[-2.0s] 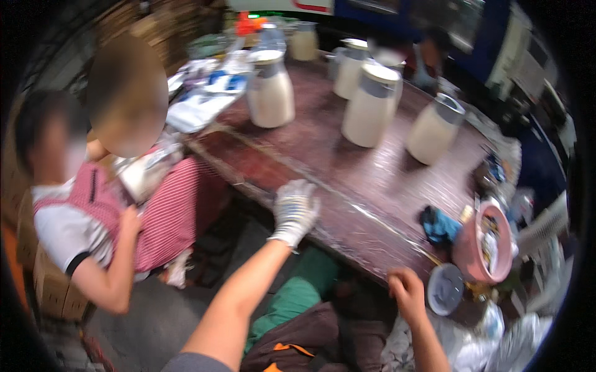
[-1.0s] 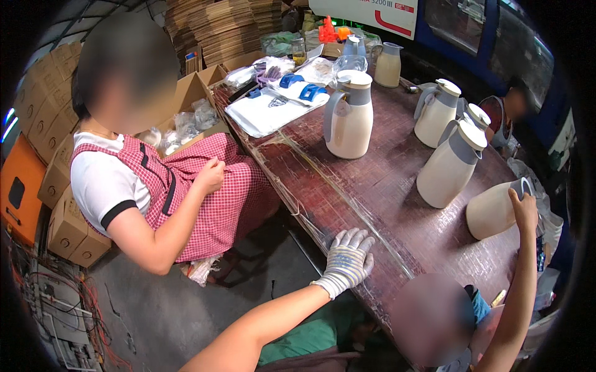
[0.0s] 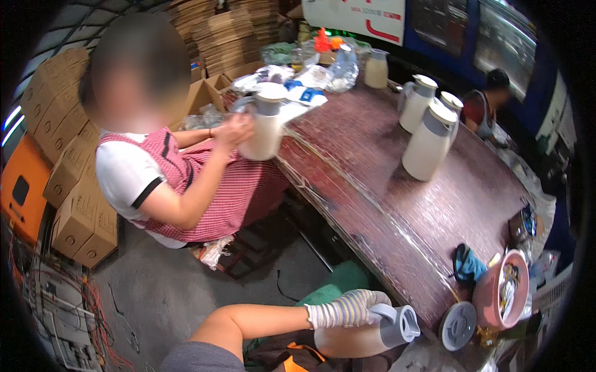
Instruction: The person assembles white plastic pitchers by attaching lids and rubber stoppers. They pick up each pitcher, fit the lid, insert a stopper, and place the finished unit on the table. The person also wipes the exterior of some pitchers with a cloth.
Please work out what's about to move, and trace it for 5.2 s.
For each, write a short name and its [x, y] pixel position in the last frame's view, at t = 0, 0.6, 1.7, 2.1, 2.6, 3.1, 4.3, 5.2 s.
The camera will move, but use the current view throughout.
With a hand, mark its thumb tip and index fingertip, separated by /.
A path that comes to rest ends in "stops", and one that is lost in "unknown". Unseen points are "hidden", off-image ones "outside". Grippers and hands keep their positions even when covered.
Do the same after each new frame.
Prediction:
white pitcher with grey handle: [363, 335] [367, 339] [363, 357] [362, 351] [351, 345] [366, 347] [340, 340] [386, 328]
white pitcher lid: hidden hidden [415, 350] [406, 347] [389, 356] [408, 348] [372, 352] [410, 298]
left hand: [378, 322]/[390, 312] [377, 324]/[387, 315] [385, 334]/[401, 337] [375, 349]/[390, 335] [374, 331]/[392, 322] [376, 354]/[392, 344] [372, 318]/[379, 313] [383, 339]/[383, 341]
right hand: outside outside [395, 357]/[422, 329] [385, 355]/[412, 327] outside/[388, 337] [384, 361]/[415, 322] outside/[349, 351] [504, 309]/[514, 308]

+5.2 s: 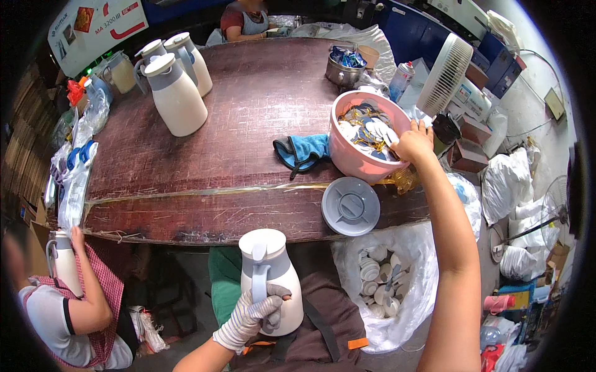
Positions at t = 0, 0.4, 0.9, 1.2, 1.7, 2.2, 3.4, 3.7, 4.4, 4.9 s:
white pitcher with grey handle: [271, 286] [265, 285] [263, 287] [261, 287] [268, 290] [271, 294] [245, 319] [242, 318] [234, 313] [237, 308]
white pitcher lid: [262, 244] [257, 243] [255, 244] [252, 244] [250, 241] [251, 246] [234, 277] [228, 277] [216, 268] [221, 265]
round blue hang tag: hidden [408, 117] [309, 259] hidden hidden hidden [264, 329] [260, 338] [243, 319] [242, 325]
left hand: [278, 298]/[286, 296] [278, 292]/[286, 292] [249, 278]/[260, 275] [261, 284]/[262, 272] [238, 266]/[236, 256] [272, 282]/[260, 260] [225, 294]/[219, 281] [229, 298]/[216, 280] [220, 296]/[211, 286] [221, 291]/[208, 277]
right hand: [395, 146]/[408, 135] [415, 116]/[417, 114] [316, 255]/[310, 253] [278, 282]/[280, 272] [301, 265]/[290, 246] [275, 273]/[269, 258] [283, 317]/[285, 316] [284, 323]/[285, 322] [272, 309]/[270, 310] [272, 316]/[274, 317]

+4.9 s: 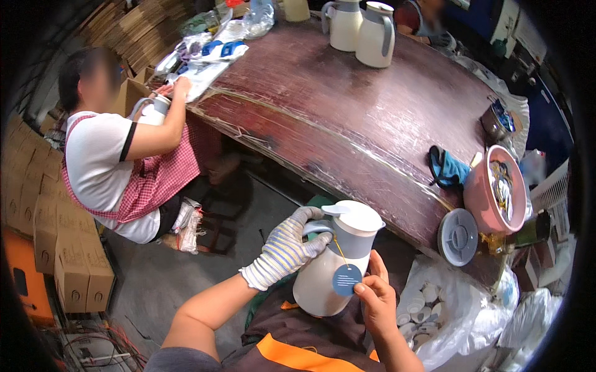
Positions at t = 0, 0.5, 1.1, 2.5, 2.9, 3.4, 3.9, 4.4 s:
white pitcher with grey handle: [333, 262] [318, 182] [278, 43] stops
white pitcher lid: [357, 217] [316, 124] [266, 12] stops
round blue hang tag: [346, 280] [304, 182] [257, 36] stops
white pitcher with grey handle: hidden hidden [461, 25] [444, 107] [400, 240] [365, 233] [346, 198] [347, 167]
dark green drinking bottle: [531, 232] [531, 232] [531, 232] [531, 232] [531, 232] [533, 229] [573, 208] [473, 76]
left hand: [331, 239]/[324, 220] [287, 176]/[283, 164] [273, 94]/[249, 81] [325, 140]/[315, 111] [353, 163]/[357, 174] [341, 160]/[349, 172] [324, 150]/[334, 156] [316, 152]/[327, 164]
right hand: [359, 288]/[357, 290] [384, 282]/[380, 278] [380, 289]/[382, 277] [431, 130]/[450, 126] [515, 251]/[522, 247] [517, 229]/[527, 231] [564, 205]/[570, 205] [465, 75]/[474, 79]

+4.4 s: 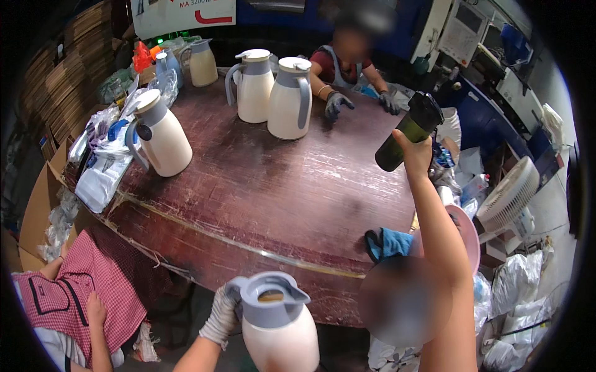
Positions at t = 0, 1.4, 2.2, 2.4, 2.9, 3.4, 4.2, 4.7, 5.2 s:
white pitcher with grey handle: [277, 327] outside outside outside outside outside outside outside outside
dark green drinking bottle: [409, 132] hidden hidden hidden hidden hidden hidden [462, 137] [462, 137]
white pitcher lid: hidden hidden [409, 362] [382, 354] [372, 367] outside outside [360, 371] [356, 363]
left hand: [237, 288]/[252, 287] [320, 363]/[319, 349] outside/[336, 363] outside/[333, 371] outside [318, 347]/[317, 337] [317, 363]/[320, 351] outside outside
right hand: [397, 131]/[407, 130] [382, 369]/[394, 364] [422, 362]/[412, 345] [400, 347]/[383, 339] [370, 362]/[373, 337] outside outside outside/[357, 348] [344, 370]/[351, 344]

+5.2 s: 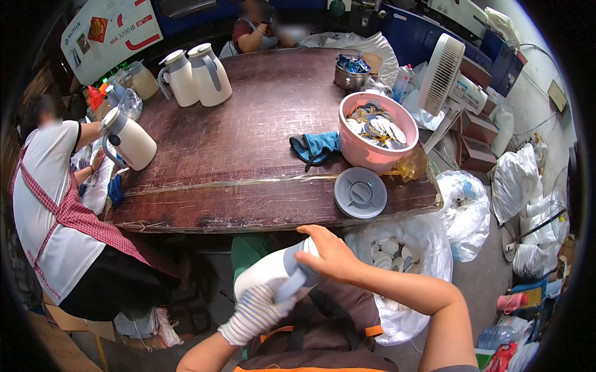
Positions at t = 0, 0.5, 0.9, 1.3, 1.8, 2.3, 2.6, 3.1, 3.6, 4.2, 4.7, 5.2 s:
white pitcher with grey handle: [277, 276] [281, 280] [274, 280] [279, 272] [278, 294] [276, 281] [276, 290] [280, 278] [279, 257] [282, 259] [283, 261] [279, 252]
white pitcher lid: [312, 253] [306, 259] [300, 262] [323, 244] [287, 311] [303, 265] [306, 292] [315, 249] [269, 216] [275, 216] [275, 216] [267, 215]
round blue hang tag: hidden hidden hidden hidden hidden hidden hidden hidden hidden [325, 244] [264, 254] [266, 259]
left hand: [292, 297]/[286, 278] [278, 280]/[278, 264] [265, 271]/[267, 257] [310, 291]/[305, 272] [314, 253]/[315, 244] [276, 257]/[275, 243] [279, 266]/[290, 249] [310, 302]/[312, 297] [285, 256]/[290, 259] [271, 264]/[279, 258] [259, 258]/[260, 255] [259, 275]/[256, 263]
right hand: [299, 260]/[301, 233] [295, 271]/[291, 242] [307, 288]/[287, 245] [308, 244]/[319, 220] [291, 327]/[267, 320] [309, 300]/[292, 257] [318, 333]/[285, 310] [317, 270]/[307, 224] [406, 135]/[410, 128] [324, 249]/[324, 237] [308, 271]/[307, 267] [273, 270]/[263, 250]

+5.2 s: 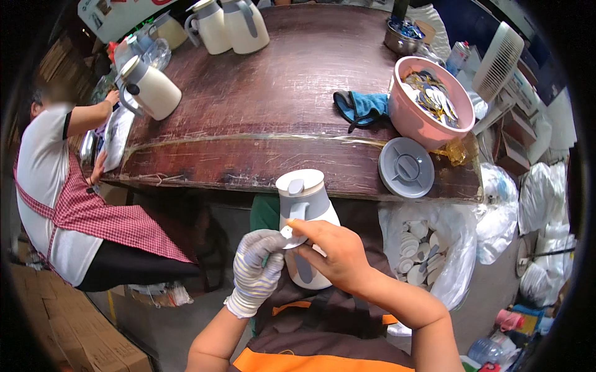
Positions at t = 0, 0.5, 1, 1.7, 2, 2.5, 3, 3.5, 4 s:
white pitcher with grey handle: [308, 228] [297, 248] [284, 257] [274, 267] [274, 261] [260, 247] [278, 268] stops
white pitcher lid: [300, 182] [286, 195] [269, 205] [254, 225] [254, 222] [254, 214] [274, 205] [275, 213] [263, 224]
round blue hang tag: [292, 234] [339, 216] [311, 257] [285, 290] [216, 260] [223, 270] [230, 279] [237, 289] [232, 287]
blue and grey cloth: [360, 107] [360, 107] [360, 107] [360, 107] [360, 107] [345, 107] [258, 227] [347, 200] [297, 208]
left hand: [282, 251]/[280, 238] [265, 241]/[264, 233] [252, 232]/[246, 218] [234, 249]/[233, 231] [233, 245]/[227, 234] [234, 246]/[226, 229] [270, 248]/[259, 222] [256, 242]/[250, 227] [248, 253]/[241, 234]
right hand: [299, 250]/[291, 226] [344, 217]/[338, 199] [320, 262]/[318, 257] [299, 299]/[298, 292] [316, 279]/[313, 266] [355, 113]/[359, 102] [279, 236]/[274, 223] [346, 210]/[350, 197] [303, 220]/[302, 212]

